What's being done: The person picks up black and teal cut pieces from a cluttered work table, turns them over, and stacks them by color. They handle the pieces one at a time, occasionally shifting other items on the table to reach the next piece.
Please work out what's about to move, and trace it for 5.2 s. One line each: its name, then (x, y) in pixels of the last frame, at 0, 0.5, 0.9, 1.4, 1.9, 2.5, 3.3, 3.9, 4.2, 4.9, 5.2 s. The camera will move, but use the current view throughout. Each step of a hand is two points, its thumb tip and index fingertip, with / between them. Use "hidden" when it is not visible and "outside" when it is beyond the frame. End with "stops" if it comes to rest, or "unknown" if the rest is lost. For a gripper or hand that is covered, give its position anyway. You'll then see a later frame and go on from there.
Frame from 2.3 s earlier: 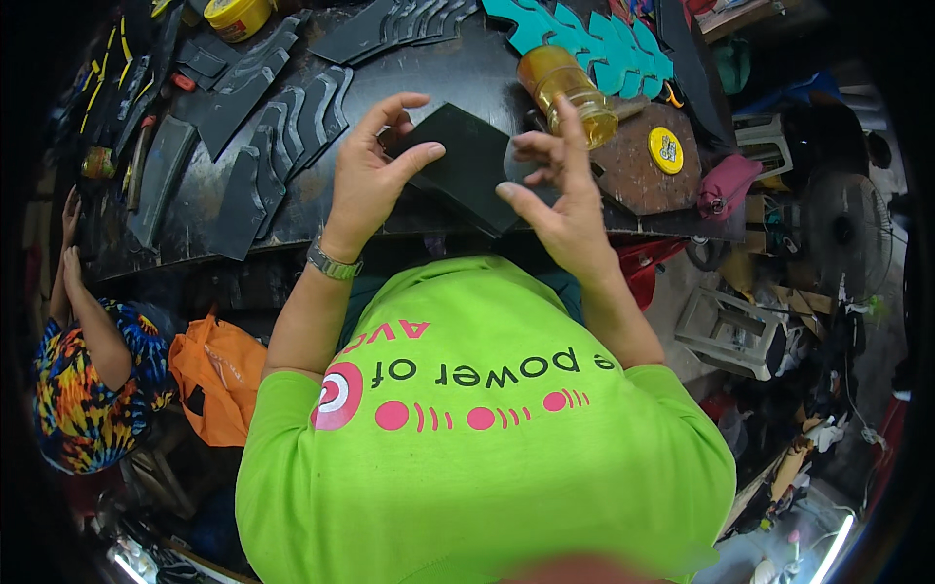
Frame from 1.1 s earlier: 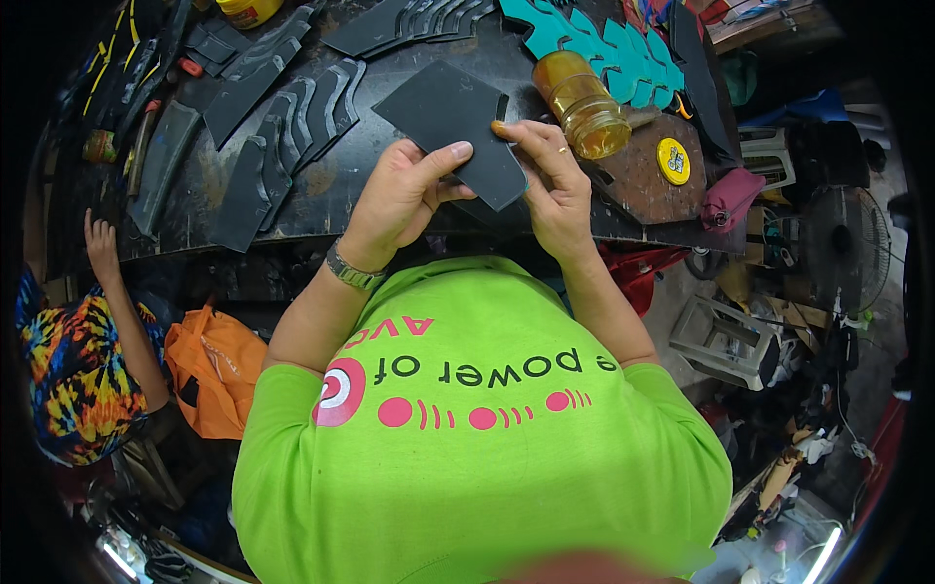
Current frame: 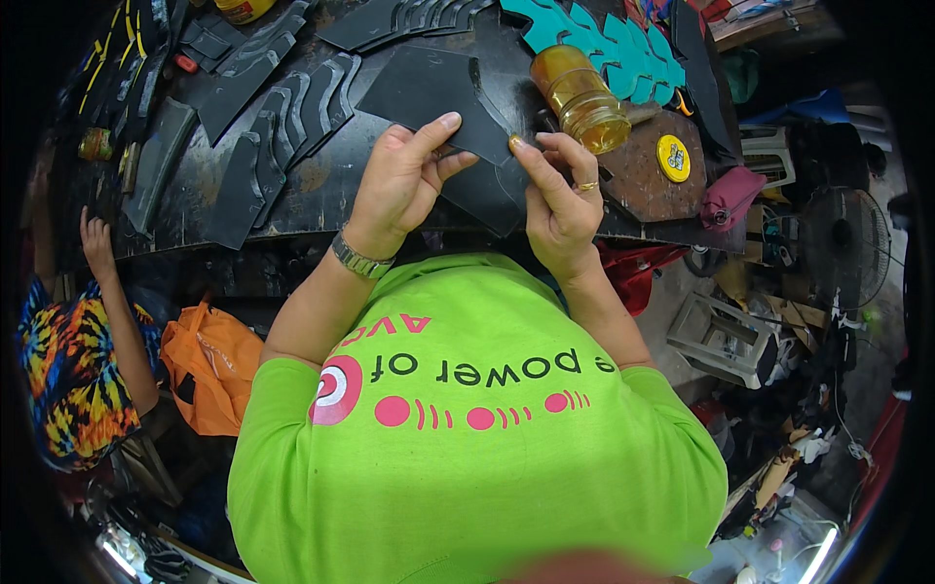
black cut piece: (434, 102) (438, 74) (470, 44) (471, 48) (481, 53) stops
black cut piece: (482, 196) (482, 196) (482, 196) (482, 196) (482, 196) (482, 196) (468, 167) (472, 140) (461, 147) (451, 130) (448, 120)
left hand: (447, 116)/(458, 125) (441, 85)/(450, 95) (480, 55)/(482, 63) (483, 58)/(480, 69) (466, 109)/(459, 89) (437, 196)/(425, 134) (445, 163)/(427, 120) (470, 163)/(481, 154) (478, 181)/(492, 172) (466, 158)/(486, 148) (457, 146)/(477, 147)
right hand: (531, 175)/(514, 143) (532, 179)/(529, 148) (546, 176)/(557, 142) (541, 174)/(558, 131) (572, 153)/(645, 114) (573, 153)/(644, 94) (606, 187)/(596, 150) (524, 185)/(568, 107) (530, 170)/(533, 119) (511, 182)/(499, 145) (521, 197)/(514, 176)

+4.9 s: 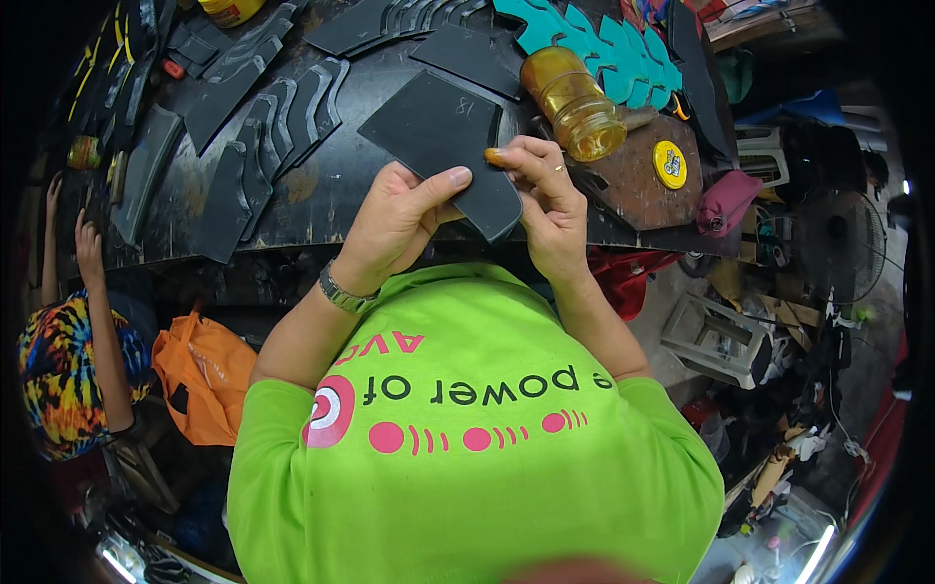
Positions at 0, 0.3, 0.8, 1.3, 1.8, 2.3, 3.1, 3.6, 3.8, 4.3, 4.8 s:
black cut piece: (443, 140) (440, 129) (439, 126) (425, 111) (468, 55) (453, 63) stops
black cut piece: hidden (475, 194) (475, 194) (475, 194) (475, 194) (475, 194) (475, 194) (458, 179) (457, 183) (480, 155) (475, 156)
left hand: (458, 168)/(478, 156) (448, 154)/(469, 156) (447, 141)/(467, 132) (425, 115)/(439, 128) (468, 67)/(457, 78) (447, 80)/(432, 88) (542, 207)/(531, 151) (435, 188)/(414, 134) (427, 179)/(405, 141) (444, 141)/(450, 119) (477, 178)/(496, 176)
right hand: (505, 191)/(492, 153) (515, 207)/(507, 187) (527, 193)/(509, 165) (524, 203)/(516, 182) (544, 183)/(564, 142) (556, 179)/(587, 136) (614, 173)/(612, 143) (588, 194)/(587, 149) (607, 202)/(598, 160) (514, 202)/(576, 108) (553, 167)/(529, 116)

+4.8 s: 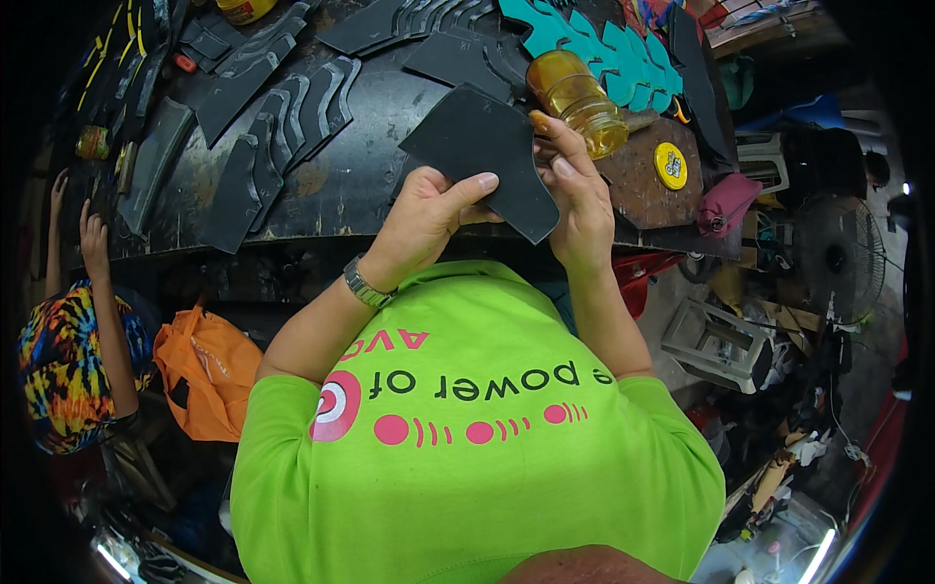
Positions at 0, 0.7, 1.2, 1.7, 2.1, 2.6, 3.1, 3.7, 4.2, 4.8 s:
black cut piece: (482, 152) (469, 139) (449, 122) (441, 119) (441, 98) (450, 58) (439, 62) stops
black cut piece: (471, 180) (471, 180) (471, 180) (471, 180) (471, 180) (471, 180) (471, 180) (455, 180) (448, 149) (449, 154)
left hand: (484, 175)/(501, 174) (471, 159)/(495, 157) (449, 136)/(468, 138) (448, 132)/(462, 137) (433, 102)/(438, 116) (446, 67)/(410, 49) (424, 185)/(405, 128) (428, 190)/(408, 116) (474, 189)/(482, 188) (473, 183)/(488, 171)
right hand: (557, 164)/(535, 116) (527, 189)/(517, 147) (549, 209)/(540, 188) (531, 193)/(512, 170) (550, 195)/(540, 165) (553, 186)/(554, 148) (509, 208)/(508, 146) (504, 196)/(511, 136) (521, 175)/(545, 117) (514, 167)/(500, 127)

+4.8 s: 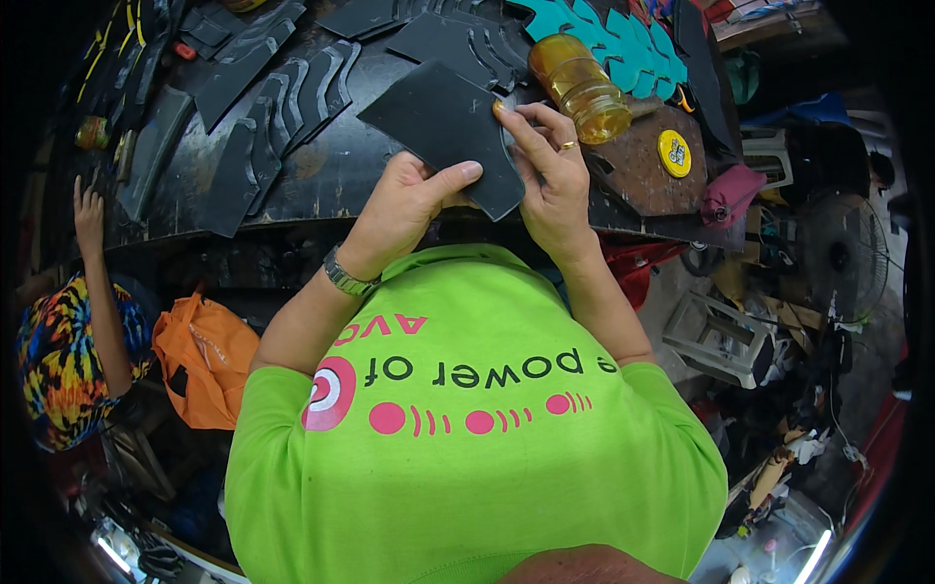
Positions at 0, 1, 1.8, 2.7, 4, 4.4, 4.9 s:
black cut piece: (446, 128) (421, 110) (417, 115) (429, 117) (442, 115) stops
left hand: (473, 164)/(488, 152) (459, 146)/(472, 147) (456, 145)/(472, 137) (461, 150)/(473, 142) (482, 161)/(481, 147) (473, 153)/(474, 132) (469, 150)/(475, 127)
right hand: (514, 150)/(501, 108) (538, 183)/(524, 165) (526, 178)/(508, 155) (535, 170)/(510, 148) (490, 181)/(516, 94) (502, 169)/(517, 104) (524, 158)/(493, 135)

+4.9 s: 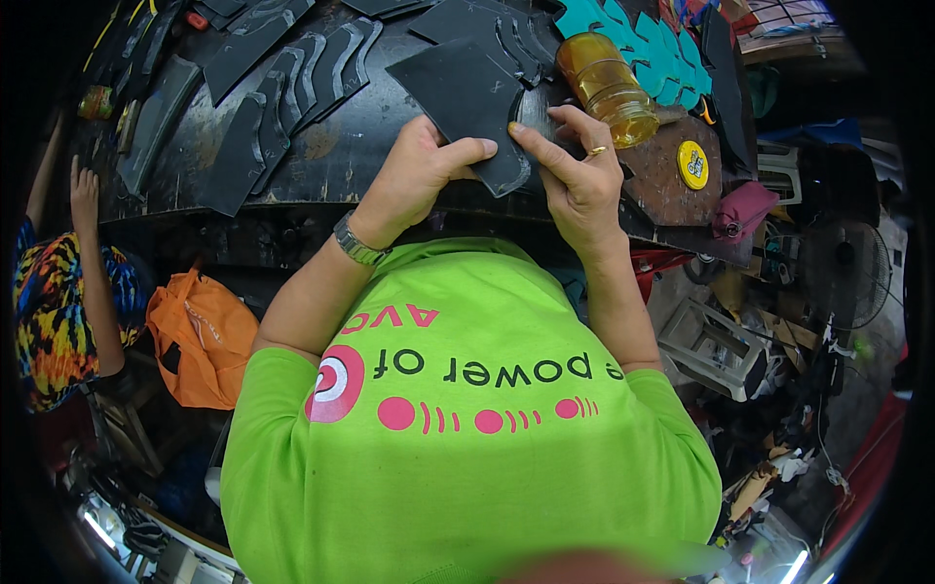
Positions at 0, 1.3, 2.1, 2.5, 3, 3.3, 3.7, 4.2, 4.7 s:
black cut piece: (463, 105) (484, 98) (488, 105) (456, 72) (441, 6) (455, 20) stops
left hand: (490, 143)/(497, 119) (499, 142)/(504, 123) (501, 145)/(514, 129) (453, 101)/(456, 110) (436, 29)/(416, 15) (451, 37)/(401, 2) (455, 130)/(439, 70) (460, 159)/(447, 102) (462, 146)/(455, 120)
right hand: (545, 155)/(517, 129) (647, 187)/(636, 151) (554, 182)/(534, 155) (590, 191)/(587, 155) (580, 160)/(592, 113) (588, 166)/(601, 120) (637, 177)/(640, 139) (622, 191)/(620, 148) (566, 187)/(617, 104)

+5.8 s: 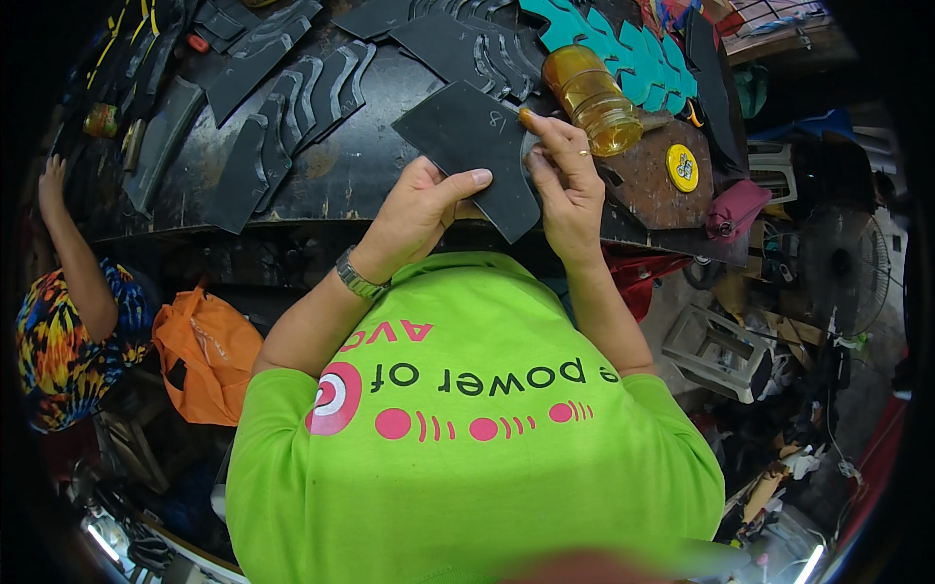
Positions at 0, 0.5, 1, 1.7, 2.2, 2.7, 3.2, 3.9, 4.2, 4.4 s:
black cut piece: (472, 147) (460, 134) (443, 112) (438, 110) (407, 34) (420, 51) stops
black cut piece: hidden hidden hidden (473, 158) (473, 158) (473, 158) (479, 155) (495, 157) (481, 145) (481, 144)
left hand: (479, 171)/(499, 155) (468, 154)/(489, 142) (453, 126)/(472, 116) (449, 121)/(458, 114) (419, 57)/(395, 42) (418, 74)/(356, 24) (452, 169)/(427, 115) (471, 143)/(484, 135) (488, 175)/(500, 162) (490, 172)/(499, 159)
right hand: (529, 162)/(528, 116) (520, 178)/(506, 145) (536, 195)/(530, 176) (510, 206)/(484, 199) (552, 173)/(555, 141) (583, 173)/(580, 146) (606, 193)/(609, 143) (535, 194)/(576, 120) (538, 176)/(558, 125) (555, 164)/(549, 133)

